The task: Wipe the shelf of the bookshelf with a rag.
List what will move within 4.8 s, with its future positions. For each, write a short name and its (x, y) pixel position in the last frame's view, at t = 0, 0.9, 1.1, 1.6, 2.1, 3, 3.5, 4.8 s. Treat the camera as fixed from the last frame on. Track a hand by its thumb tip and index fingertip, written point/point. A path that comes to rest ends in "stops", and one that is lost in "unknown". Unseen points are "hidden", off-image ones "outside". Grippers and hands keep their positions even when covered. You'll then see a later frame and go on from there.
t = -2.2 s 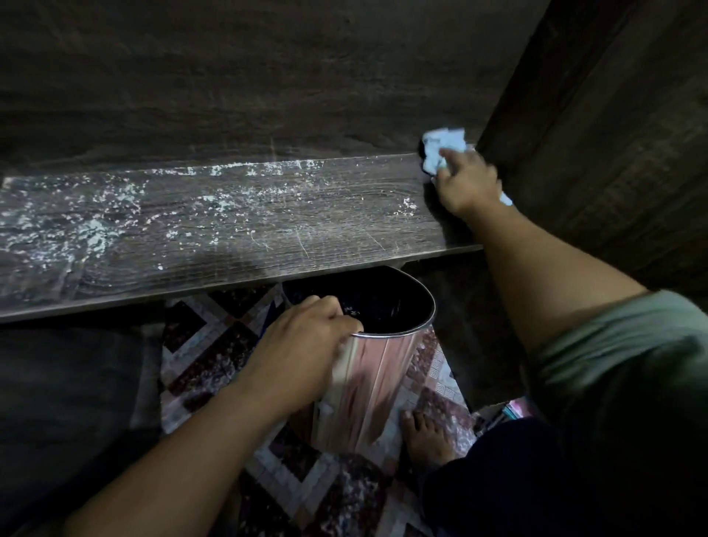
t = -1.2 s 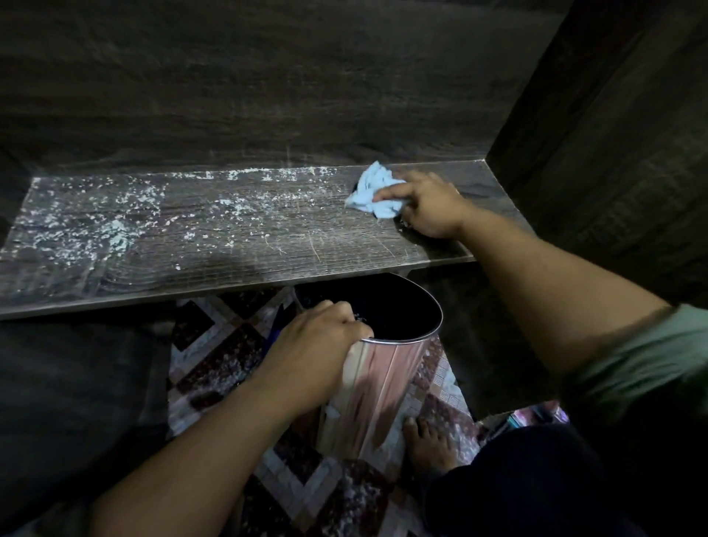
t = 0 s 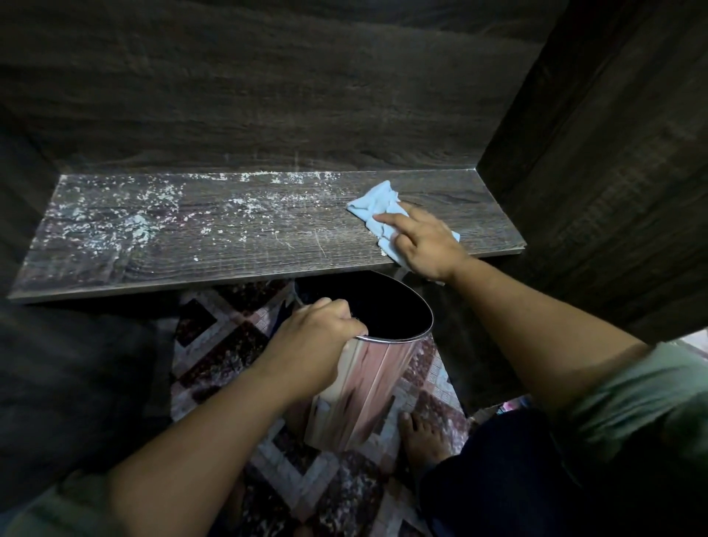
light blue rag: (387, 216) (433, 211) (395, 244) (467, 180) (455, 190) (413, 201) (460, 188) (360, 139)
pink wood-patterned trash bin: (360, 357) (360, 353) (364, 352) (377, 346) (390, 338) (390, 338) (388, 337) (354, 342)
left hand: (333, 349)/(362, 339) (328, 344)/(362, 331) (339, 340)/(371, 327) (358, 323)/(383, 322) (363, 334)/(387, 318) (363, 332)/(389, 314) (364, 336)/(388, 313) (335, 328)/(358, 314)
right hand: (396, 235)/(379, 218) (447, 224)/(425, 197) (415, 261)/(392, 240) (459, 191)/(470, 162) (439, 178)/(458, 167) (416, 202)/(402, 189) (443, 190)/(448, 168) (367, 170)/(349, 134)

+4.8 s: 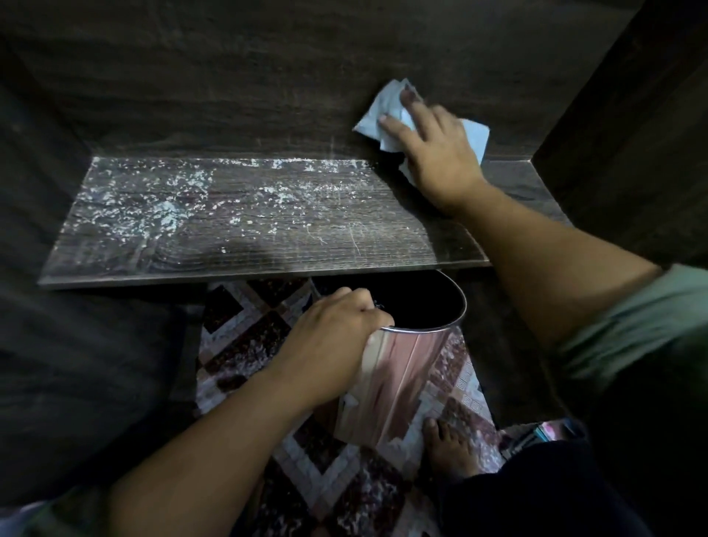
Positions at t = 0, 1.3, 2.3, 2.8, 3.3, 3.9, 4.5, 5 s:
light blue rag: (404, 124) (417, 190) (456, 204) (387, 215) (456, 209) (532, 208) (500, 188) (405, 220)
pink wood-patterned trash bin: (387, 352) (377, 359) (368, 378) (369, 371) (369, 370) (378, 368) (383, 364) (386, 363)
left hand: (367, 335)/(393, 321) (357, 335)/(391, 326) (350, 352)/(385, 345) (353, 354)/(376, 346) (354, 350)/(379, 343) (359, 346)/(384, 346) (361, 345)/(383, 339) (367, 347)/(386, 341)
right hand: (410, 159)/(392, 118) (430, 208)/(406, 188) (448, 226)/(449, 200) (419, 237)/(384, 221) (463, 229)/(453, 203) (518, 222)/(526, 201) (501, 206)/(495, 184) (418, 255)/(399, 231)

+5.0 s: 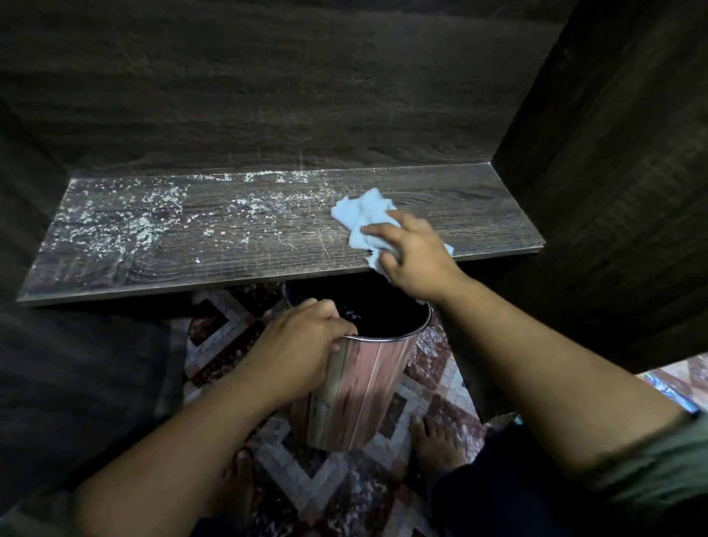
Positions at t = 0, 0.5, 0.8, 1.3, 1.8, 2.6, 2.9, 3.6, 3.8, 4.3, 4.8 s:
light blue rag: (371, 223) (377, 189) (340, 176) (342, 224) (318, 177) (407, 174) (408, 191) (393, 196) (382, 201) (426, 196) (355, 218)
pink wood-patterned trash bin: (356, 357) (340, 359) (335, 358) (331, 362) (326, 358) (327, 364) (328, 364) (323, 368) (323, 367) (331, 368) (338, 360)
left hand: (337, 343)/(356, 336) (321, 349)/(343, 340) (318, 345)/(337, 335) (316, 349)/(333, 342) (309, 347)/(331, 337) (314, 347)/(332, 336) (311, 346)/(331, 337) (300, 351)/(336, 338) (301, 379)/(324, 364) (317, 353)/(344, 341) (327, 341)/(345, 333)
right hand: (384, 255)/(367, 233) (371, 206)/(373, 177) (340, 195)/(329, 170) (368, 238)/(343, 223) (330, 190)/(316, 167) (421, 192)/(407, 167) (405, 200)/(407, 180) (408, 212)/(393, 192) (384, 223)/(377, 198) (441, 218)/(429, 192) (375, 239)/(356, 216)

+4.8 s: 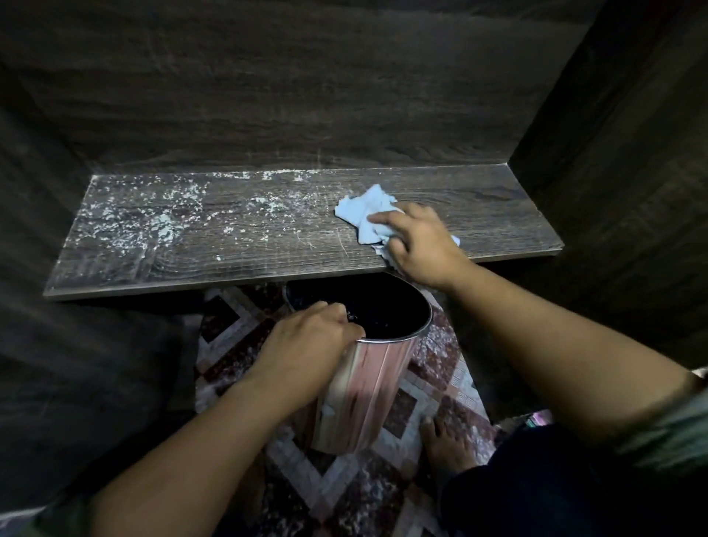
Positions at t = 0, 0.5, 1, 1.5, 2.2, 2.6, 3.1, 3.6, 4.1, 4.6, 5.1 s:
light blue rag: (374, 217) (384, 174) (382, 146) (395, 186) (411, 201) (461, 192) (463, 177) (366, 142) (350, 196) (355, 191) (454, 198)
left hand: (347, 340)/(365, 332) (333, 349)/(348, 339) (341, 332)/(364, 323) (347, 333)/(360, 326) (352, 335)/(367, 329) (353, 333)/(369, 324) (344, 346)/(359, 333) (342, 333)/(358, 325) (335, 334)/(354, 326) (337, 335)/(350, 329) (339, 350)/(359, 341)
right hand: (394, 239)/(374, 215) (379, 183)/(388, 157) (380, 163)/(380, 134) (388, 183)/(382, 180) (428, 213)/(412, 191) (456, 211)/(458, 188) (446, 192)/(459, 173) (370, 181)/(364, 140) (361, 204)/(340, 194) (371, 206)/(349, 191) (450, 208)/(454, 189)

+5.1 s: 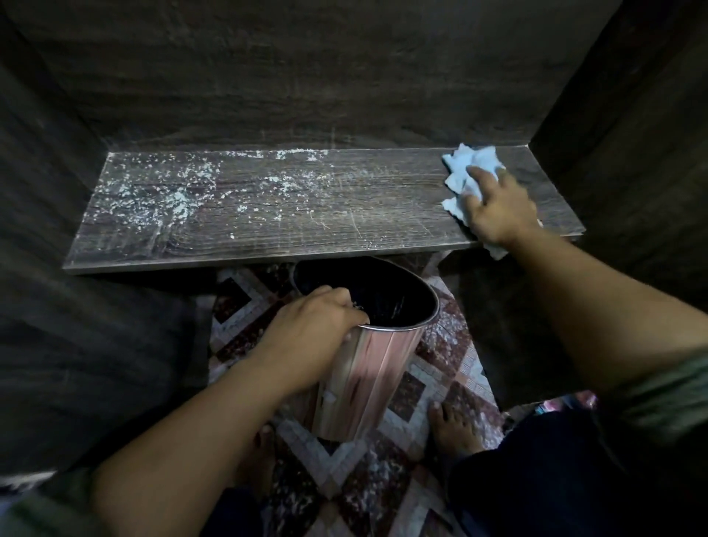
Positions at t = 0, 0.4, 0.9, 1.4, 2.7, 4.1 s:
light blue rag: (471, 179) (383, 249) (393, 225) (482, 154) (411, 219) (422, 234)
pink wood-patterned trash bin: (362, 345) (366, 347) (369, 363) (379, 346) (372, 346) (430, 322)
left hand: (351, 330)/(371, 321) (353, 334)/(372, 325) (342, 349)/(368, 341) (355, 325)/(370, 328) (358, 327)/(375, 325) (417, 230)/(406, 195)
right hand: (467, 190)/(472, 171) (415, 265)/(384, 259) (416, 249)/(393, 225) (468, 176)/(479, 143) (417, 290)/(408, 228) (452, 348)/(453, 324)

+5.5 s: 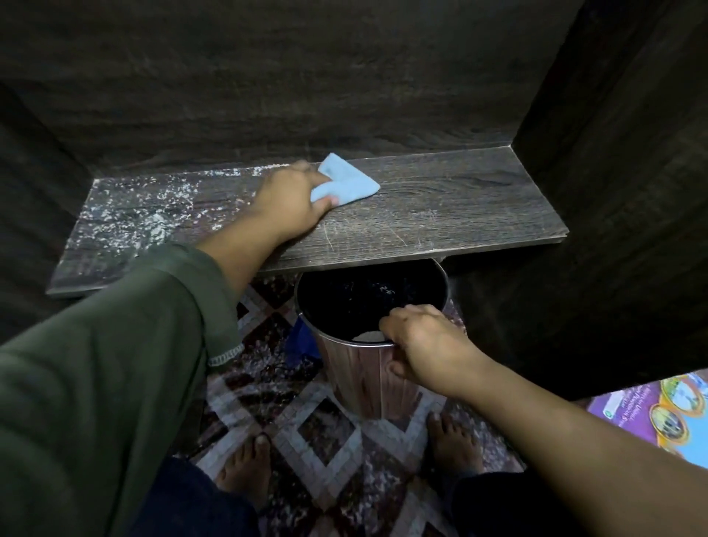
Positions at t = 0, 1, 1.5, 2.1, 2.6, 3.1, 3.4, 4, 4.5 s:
light blue rag: (341, 184) (340, 193) (356, 236) (330, 239) (181, 243) (77, 244) (125, 242) (219, 223) (280, 204)
pink wood-patterned trash bin: (373, 337) (360, 341) (363, 342) (352, 351) (313, 358) (306, 354) (311, 354) (328, 349) (334, 346)
left hand: (335, 198)/(330, 181) (331, 207)/(323, 186) (347, 249)/(352, 233) (330, 260)/(326, 231) (186, 266)/(170, 237) (98, 256)/(80, 238) (149, 240)/(115, 239) (225, 230)/(209, 212) (275, 223)/(267, 196)
right hand: (394, 358)/(387, 337) (396, 390)/(383, 360) (394, 382)/(383, 354) (379, 374)/(363, 347) (333, 385)/(325, 354) (343, 393)/(336, 367) (337, 383)/(334, 359) (356, 375)/(351, 353) (364, 376)/(356, 351)

